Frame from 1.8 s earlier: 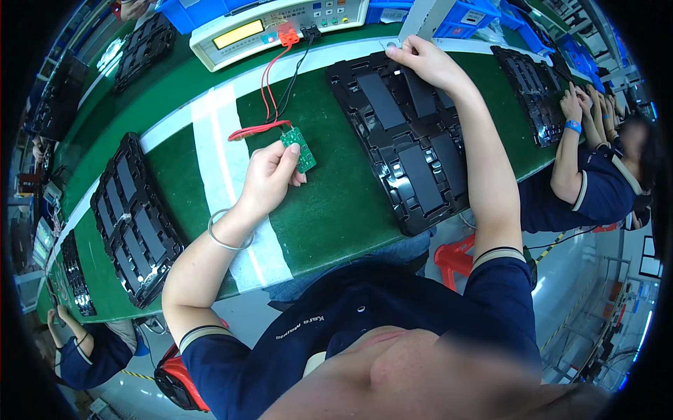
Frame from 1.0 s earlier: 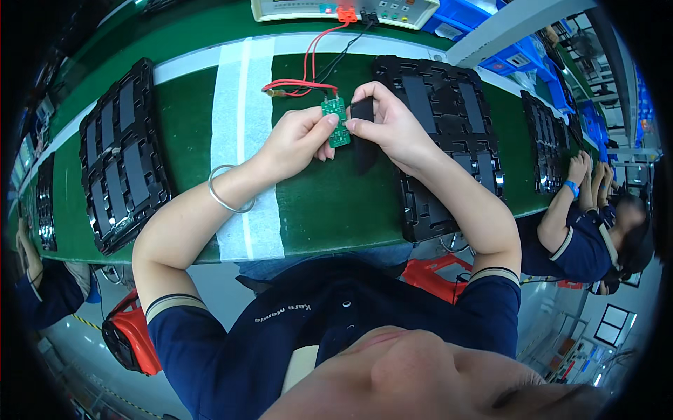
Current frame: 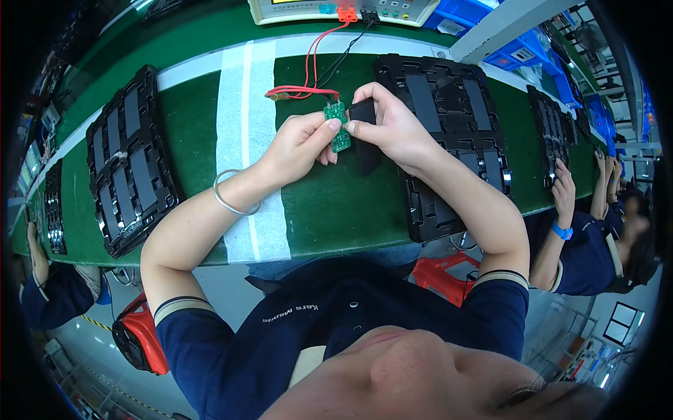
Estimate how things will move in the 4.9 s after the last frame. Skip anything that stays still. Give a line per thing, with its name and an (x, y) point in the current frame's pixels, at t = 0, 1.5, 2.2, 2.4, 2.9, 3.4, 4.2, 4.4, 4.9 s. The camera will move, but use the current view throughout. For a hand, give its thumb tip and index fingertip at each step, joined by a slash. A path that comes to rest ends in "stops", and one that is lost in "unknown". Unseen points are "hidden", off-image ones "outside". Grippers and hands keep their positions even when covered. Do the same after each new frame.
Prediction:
flat black battery cell: (365, 136) (450, 103) stops
flat black battery cell: (476, 105) (480, 106) (365, 135) (365, 136) (366, 137) (365, 139) (487, 96) (478, 108) (476, 106)
flat black battery cell: (492, 168) (492, 168) (492, 168) (492, 168) (492, 168) (492, 168) (492, 168) (492, 168) (511, 200)
left hand: (337, 121)/(336, 143) (327, 125)/(323, 148) (330, 117)/(335, 136) (334, 121)/(339, 136) (337, 126)/(336, 143) (335, 125)/(334, 146) (332, 127)/(320, 148) stops
right hand: (347, 129)/(352, 107) (463, 56)/(469, 67) (347, 128)/(350, 110) (348, 129)/(352, 111) (349, 131)/(352, 114) (347, 133)/(351, 117) (480, 68)/(483, 63) (463, 73)/(466, 72) (489, 138)/(493, 139)

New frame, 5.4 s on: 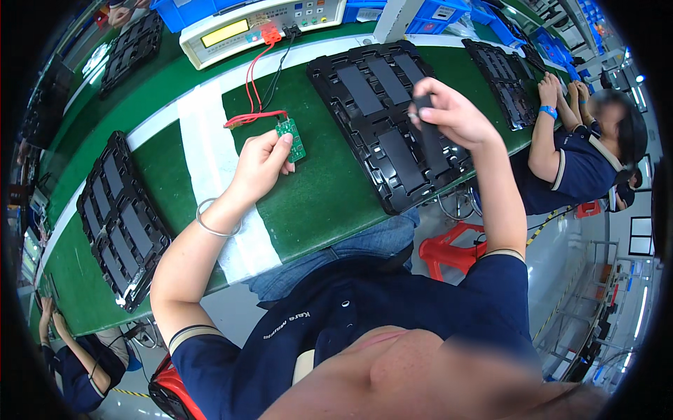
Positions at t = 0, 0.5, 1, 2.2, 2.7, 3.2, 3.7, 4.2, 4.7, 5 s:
flat black battery cell: (429, 134) (299, 129) (298, 134) (299, 138) (300, 139) (304, 139) (427, 88) (463, 146) (457, 140) (456, 137)
left hand: (291, 136)/(287, 158) (279, 124)/(288, 141) (283, 129)/(292, 145) (278, 129)/(288, 145) (277, 130)/(287, 146) (280, 132)/(286, 149) (277, 129)/(279, 152) (279, 132)/(282, 152) stops
right hand: (422, 113)/(419, 97) (291, 118)/(289, 103) (293, 132)/(295, 117) (289, 132)/(291, 119) (287, 135)/(288, 122) (288, 134)/(291, 119) (430, 70)/(425, 53) (451, 130)/(448, 120) (449, 96)/(446, 90) (454, 126)/(451, 103)

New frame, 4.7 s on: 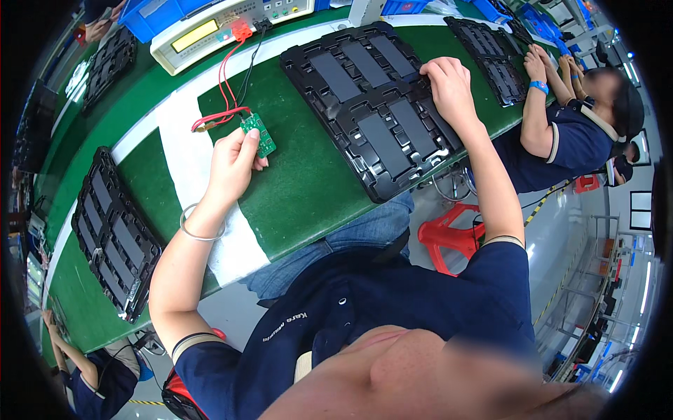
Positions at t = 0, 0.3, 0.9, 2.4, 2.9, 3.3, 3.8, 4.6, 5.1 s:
green circuit board with test leads: (259, 136) (258, 137) (259, 138) (275, 157) (271, 162) (273, 159) (271, 152) stops
flat black battery cell: (442, 121) (439, 117) (439, 117) (439, 117) (439, 117) (439, 117) (439, 117) (435, 108) (325, 155)
small black strip: hidden hidden hidden (302, 170) (306, 169) (302, 166) (292, 144) (292, 146) (298, 142)
left hand: (256, 131)/(260, 150) (255, 132)/(260, 151) (257, 133)/(260, 153) (300, 159)/(305, 165) (298, 166)/(301, 172) (300, 165)/(303, 164) (293, 154)/(291, 158) (292, 154)/(289, 160) (297, 152)/(297, 154)
right hand: (431, 75)/(427, 70) (439, 106)/(433, 83) (430, 117)/(424, 87) (308, 163)/(316, 147) (308, 160)/(310, 147) (298, 159)/(305, 147) (409, 83)/(416, 78) (431, 98)/(433, 92) (321, 154)/(323, 144)

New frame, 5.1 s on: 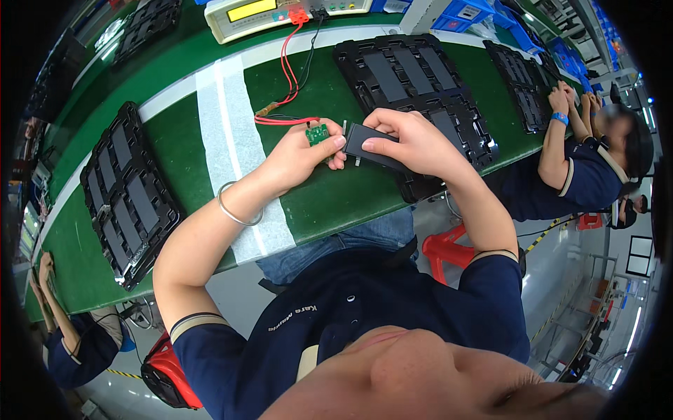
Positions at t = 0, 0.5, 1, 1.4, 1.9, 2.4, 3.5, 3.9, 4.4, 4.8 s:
green circuit board with test leads: (318, 134) (323, 140) (318, 137) (315, 136) (314, 135) (319, 137) (314, 111) (316, 107) (319, 113) (314, 120)
flat black battery cell: (374, 146) (373, 152) (372, 149) (374, 148) (480, 121) (470, 129) stops
flat black battery cell: (446, 129) (446, 129) (446, 129) (446, 129) (446, 129) (446, 129) (424, 120) (348, 112) (348, 114) (343, 121)
left hand: (342, 139)/(341, 141) (347, 149)/(340, 152) (344, 147)/(340, 152) (340, 143)/(339, 147) (334, 142)/(342, 133) (335, 145)/(339, 142) (313, 111)/(319, 130) (318, 114)/(324, 125) (323, 120)/(331, 125) (319, 116)/(325, 128)
right hand: (367, 145)/(368, 136) (364, 153)/(364, 137) (363, 149)/(349, 125) (367, 149)/(350, 119) (478, 108)/(475, 102) (471, 120)/(476, 111) (416, 110)/(408, 81) (330, 109)/(323, 87) (329, 110)/(335, 89) (326, 116)/(329, 97)

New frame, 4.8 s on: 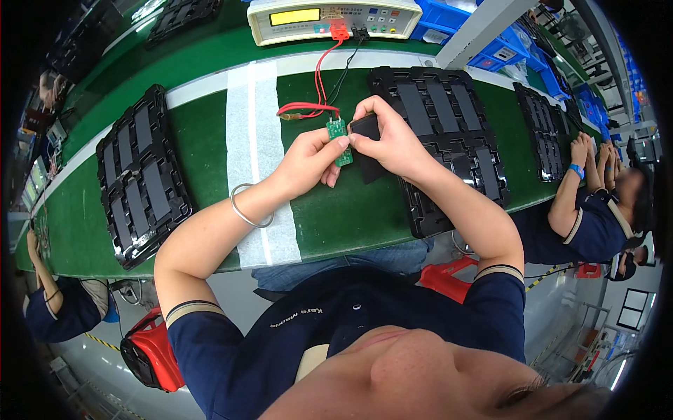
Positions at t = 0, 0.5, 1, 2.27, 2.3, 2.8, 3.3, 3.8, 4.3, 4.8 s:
flat black battery cell: (368, 148) (365, 155) (395, 154) hidden hidden hidden hidden (465, 169) stops
flat black battery cell: (444, 196) (444, 196) (444, 196) (439, 192) (438, 189) (428, 168) (373, 148) (372, 148) (366, 151) (367, 153)
left hand: (345, 139)/(349, 151) (344, 136)/(350, 152) (340, 129)/(345, 155) (336, 129)/(336, 156) (337, 129)/(336, 157) (350, 137)/(357, 156) (346, 131)/(348, 150) (344, 130)/(347, 152) (340, 131)/(339, 155) (338, 132)/(337, 158)
right hand: (352, 140)/(358, 121) (351, 138)/(350, 124) (380, 141)/(381, 121) (430, 159)/(436, 150) (431, 157)/(439, 149) (415, 153)/(410, 137) (357, 138)/(356, 115) (354, 137)/(355, 118) (350, 139)/(353, 119) (350, 143)/(353, 119)

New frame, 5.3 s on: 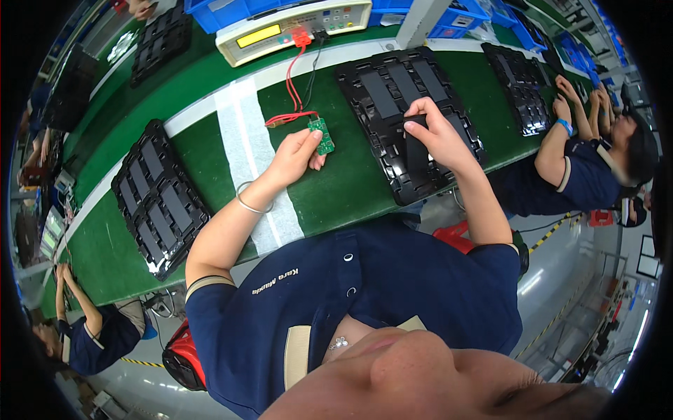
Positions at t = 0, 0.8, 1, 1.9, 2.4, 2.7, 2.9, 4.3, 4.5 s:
green circuit board with test leads: (321, 136) (324, 139) (323, 137) (323, 137) (330, 120) (335, 110) (314, 104) (297, 108) (303, 119)
flat black battery cell: (405, 84) (405, 84) (405, 84) (412, 82) (340, 58) (147, 128) (130, 179) stops
flat black battery cell: (430, 80) (430, 80) (430, 80) (439, 76) (379, 41) (175, 98) (146, 155) (149, 162) (149, 162)
flat black battery cell: (461, 131) (461, 131) (461, 131) (475, 133) (437, 122) (226, 149) (184, 197) (175, 209) (175, 209)
flat black battery cell: (434, 140) (434, 140) (434, 140) (450, 142) (406, 143) (195, 181) (163, 221) (159, 228) (159, 228)
flat black battery cell: (416, 143) (415, 163) (412, 159) (423, 154) (374, 166) (169, 208) (147, 243) stops
black plastic tray: (414, 118) (414, 118) (414, 118) (425, 114) (364, 102) (172, 156) (149, 199) stops
left hand: (318, 132)/(322, 152) (321, 135)/(323, 155) (321, 134)/(322, 155) (320, 134)/(324, 153) (335, 131)/(339, 142) (330, 119)/(338, 134) (316, 107)/(326, 127) (304, 124)/(312, 123) (304, 120)/(314, 122)
right hand: (408, 126)/(410, 116) (401, 138)/(403, 129) (440, 118)/(450, 104) (480, 123)/(480, 111) (440, 108)/(430, 83) (227, 139)/(234, 106) (186, 187)/(189, 158) (288, 139)/(276, 131) (370, 74)/(371, 69)

